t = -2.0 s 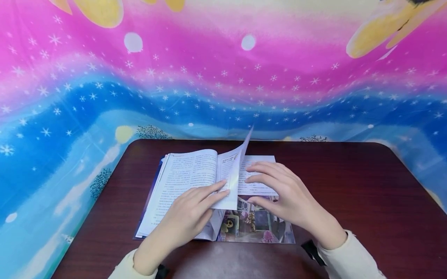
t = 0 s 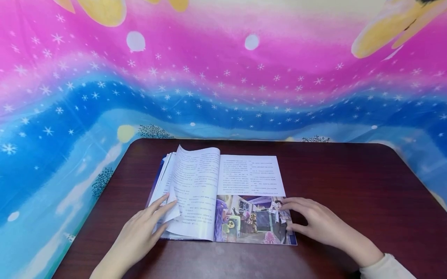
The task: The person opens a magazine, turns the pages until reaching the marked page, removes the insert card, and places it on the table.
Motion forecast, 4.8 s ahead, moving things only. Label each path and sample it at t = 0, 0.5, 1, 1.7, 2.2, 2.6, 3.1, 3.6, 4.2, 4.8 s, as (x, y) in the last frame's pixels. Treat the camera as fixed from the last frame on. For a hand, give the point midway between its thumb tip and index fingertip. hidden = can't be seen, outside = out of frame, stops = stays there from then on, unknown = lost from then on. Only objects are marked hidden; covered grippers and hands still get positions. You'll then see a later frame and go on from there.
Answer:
left hand: (173, 215) (165, 218) (160, 221) (155, 226) (156, 228) (156, 227) (156, 227) (177, 217) (226, 219) (251, 210)
right hand: (286, 220) (285, 224) (285, 226) (284, 226) (283, 221) (283, 217) (280, 210) (278, 205) (268, 201) (259, 197)

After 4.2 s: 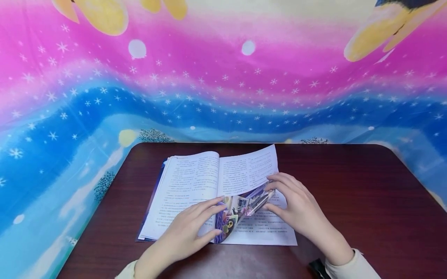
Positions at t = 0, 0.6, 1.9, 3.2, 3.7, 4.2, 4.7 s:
left hand: (226, 220) (251, 210) (214, 193) (164, 214) (158, 219) (157, 223) (158, 225)
right hand: (268, 201) (259, 197) (262, 199) (288, 219) (292, 223) stops

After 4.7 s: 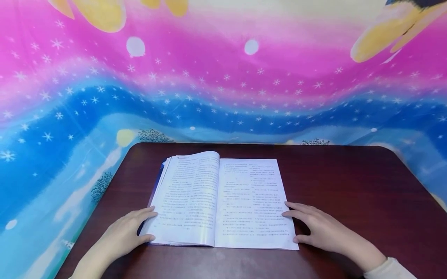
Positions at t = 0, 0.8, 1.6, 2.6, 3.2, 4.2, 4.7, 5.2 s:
left hand: (157, 228) (158, 227) (179, 208) (237, 204) (255, 208) (217, 198) (188, 197) (172, 204)
right hand: (292, 229) (290, 222) (286, 210) (271, 197) (261, 191) (267, 202) (276, 211) (284, 218)

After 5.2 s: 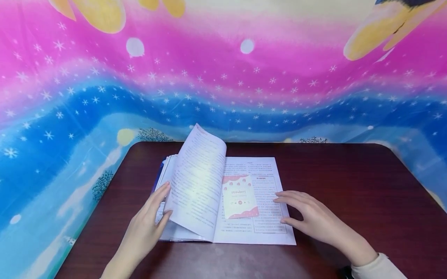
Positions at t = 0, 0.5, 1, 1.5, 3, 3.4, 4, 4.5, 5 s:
pink and white insert card: (240, 197) (240, 197) (240, 197) (240, 197) (240, 197) (239, 197) (242, 198) (261, 194) (289, 192)
left hand: (171, 201) (165, 215) (163, 219) (157, 224) stops
right hand: (281, 214) (287, 220) (288, 228) (288, 228) (242, 185) (240, 183) (244, 183) (263, 171) (289, 167)

